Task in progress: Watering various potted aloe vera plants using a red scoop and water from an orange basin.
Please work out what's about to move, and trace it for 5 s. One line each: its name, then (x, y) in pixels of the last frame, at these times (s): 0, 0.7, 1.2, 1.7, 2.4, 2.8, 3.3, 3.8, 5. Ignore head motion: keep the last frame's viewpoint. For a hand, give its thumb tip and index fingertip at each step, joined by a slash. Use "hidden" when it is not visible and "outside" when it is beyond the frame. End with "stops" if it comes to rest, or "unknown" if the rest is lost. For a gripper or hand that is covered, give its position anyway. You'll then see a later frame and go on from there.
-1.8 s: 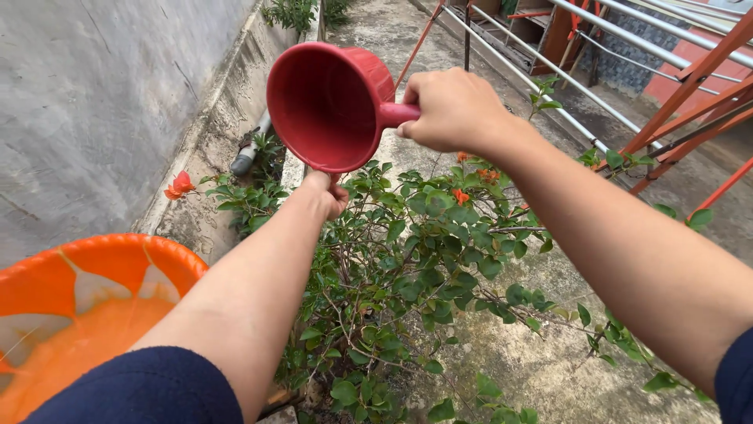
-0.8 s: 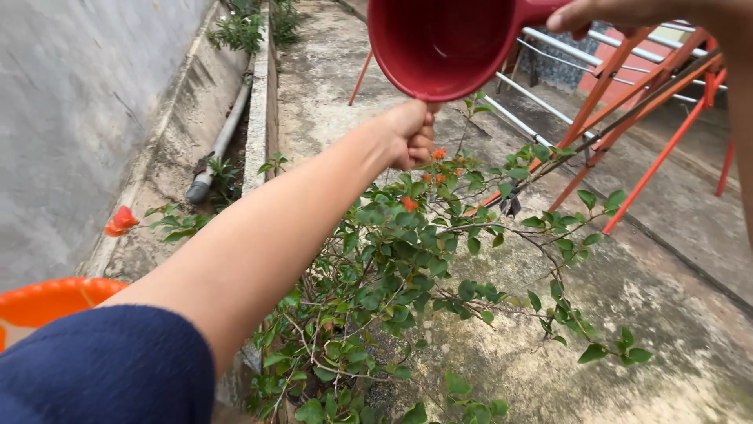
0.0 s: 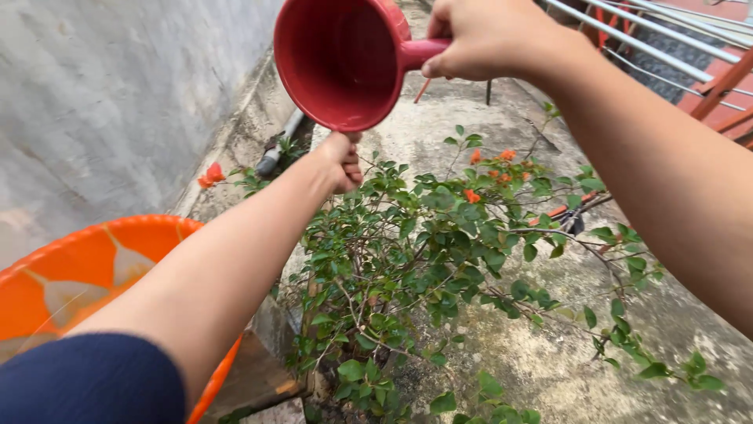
red plastic scoop: (346, 59) (322, 42) (326, 41) (375, 57) (406, 151) (327, 264) (328, 279) (310, 369) (381, 196)
left hand: (363, 137)/(350, 149) (343, 119)/(343, 124) (350, 125)/(355, 119) (335, 134)/(328, 157) (324, 323)/(338, 333) (352, 393)/(369, 394) (332, 409)/(368, 409) outside/(378, 414) (387, 278)/(418, 289)
right hand: (429, 77)/(439, 50) (399, 66)/(407, 40) (404, 60)/(410, 39) (445, 85)/(455, 61) (463, 163)/(455, 171) (383, 276)/(382, 261) (381, 308)/(373, 289) (351, 365)/(369, 365) (455, 217)/(474, 228)

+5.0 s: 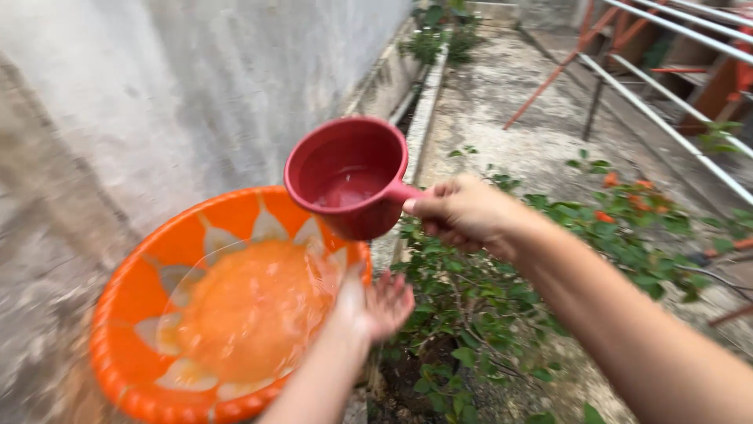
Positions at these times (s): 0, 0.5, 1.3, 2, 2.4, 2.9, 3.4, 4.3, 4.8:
red plastic scoop: (351, 177) (487, 82) (483, 84) (467, 96) (468, 106) (468, 110) (468, 112) (476, 110) (486, 113)
left hand: (362, 260)/(386, 274) (436, 154)/(430, 156) (427, 149)/(420, 147) (419, 158)/(415, 160) (431, 174)/(425, 174) (426, 176)/(423, 179) (418, 180)/(415, 184) (436, 175)/(436, 180) (448, 179)/(440, 181)
right hand: (410, 207)/(424, 219) (540, 111)/(549, 126) (524, 106)/(546, 118) (518, 121)/(534, 130) (525, 131)/(541, 135) (527, 136)/(546, 139) (524, 138)/(544, 137) (534, 138)/(554, 139) (545, 141)/(569, 136)

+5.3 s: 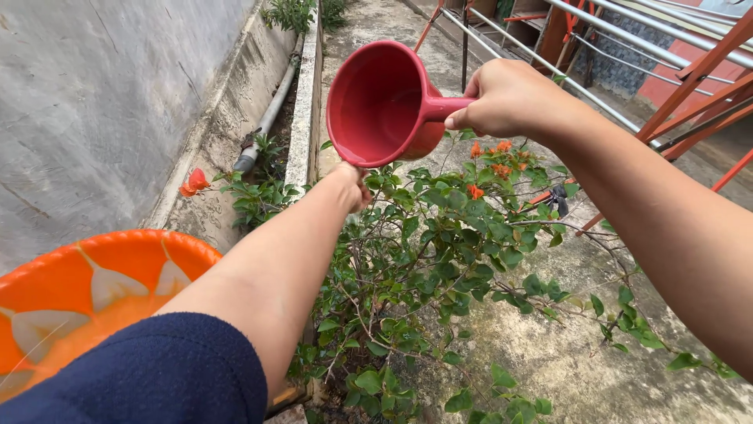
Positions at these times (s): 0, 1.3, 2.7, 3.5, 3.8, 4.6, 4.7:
red plastic scoop: (385, 104) (381, 114) (401, 49) (411, 97) (410, 98) (384, 185) (385, 206)
left hand: (364, 172)/(359, 181) (356, 186)/(351, 193) (368, 128)/(370, 132) (380, 172)/(379, 181) (383, 177)/(381, 183) (316, 225)/(316, 230) (306, 242)/(307, 242)
right hand: (450, 126)/(471, 119) (450, 136)/(473, 122) (461, 72)/(480, 70) (479, 120)/(497, 108) (478, 122)/(496, 109) (449, 197)/(471, 206) (449, 214)/(472, 222)

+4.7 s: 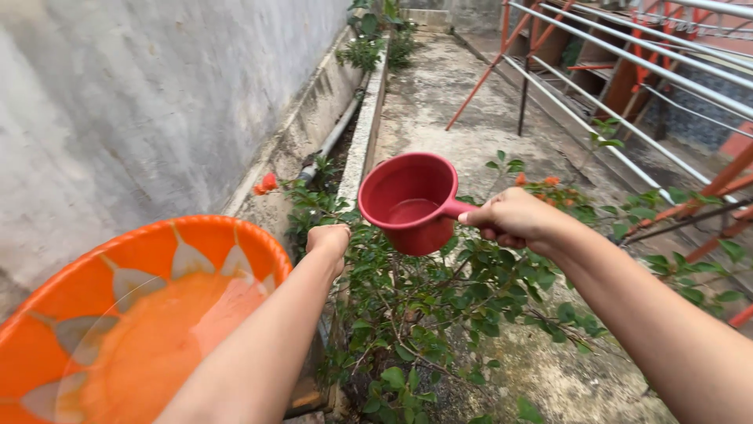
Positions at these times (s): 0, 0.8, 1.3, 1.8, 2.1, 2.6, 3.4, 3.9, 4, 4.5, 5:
red plastic scoop: (412, 203) (296, 284) (318, 306) (305, 315) (282, 328) (301, 312) (305, 285) (311, 272) (315, 260) (330, 275) (273, 327)
left hand: (345, 230)/(346, 231) (209, 400)/outside outside outside outside outside (221, 393)/(213, 396) (244, 398)/(242, 399) (248, 399)/(249, 398) (256, 387)/(259, 389) (245, 383)/(259, 383)
right hand: (465, 219)/(484, 228) (345, 284)/(366, 301) (352, 320)/(366, 303) (353, 334)/(361, 322) (333, 365)/(339, 346) (328, 353)/(342, 338) (333, 319)/(342, 308) (351, 284)/(355, 269) (356, 274)/(356, 261) (356, 300)/(363, 292) (316, 328)/(327, 328)

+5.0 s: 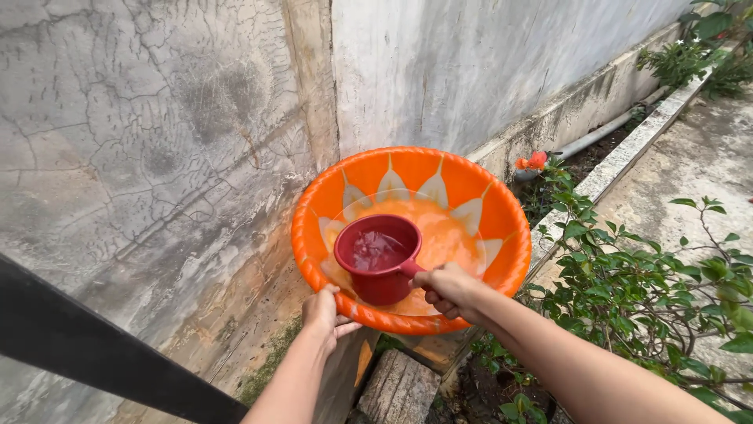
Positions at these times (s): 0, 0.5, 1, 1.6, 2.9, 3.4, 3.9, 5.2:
red plastic scoop: (379, 258) (391, 212) (559, 136) outside outside outside outside outside
left hand: (334, 288)/(342, 294) (332, 275)/(273, 292) (417, 259)/(367, 233) (510, 247)/(463, 213) outside outside outside outside
right hand: (414, 282)/(423, 288) (428, 263)/(443, 263) (609, 227)/(632, 235) outside unknown

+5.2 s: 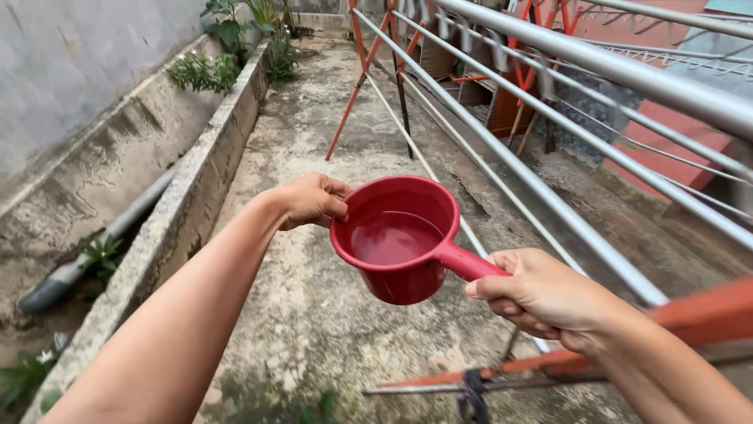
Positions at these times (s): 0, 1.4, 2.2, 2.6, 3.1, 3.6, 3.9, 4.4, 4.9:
red plastic scoop: (397, 237) (262, 143) (261, 80) (283, 68) (283, 39) outside outside outside outside
left hand: (345, 216)/(358, 207) (250, 133)/(251, 130) (214, 54)/(225, 67) (261, 48)/(264, 57) (268, 18)/(262, 21) outside outside outside outside
right hand: (468, 287)/(485, 288) (305, 162)/(321, 162) (294, 102)/(302, 104) (323, 70)/(331, 72) (321, 23)/(317, 37) outside outside outside outside

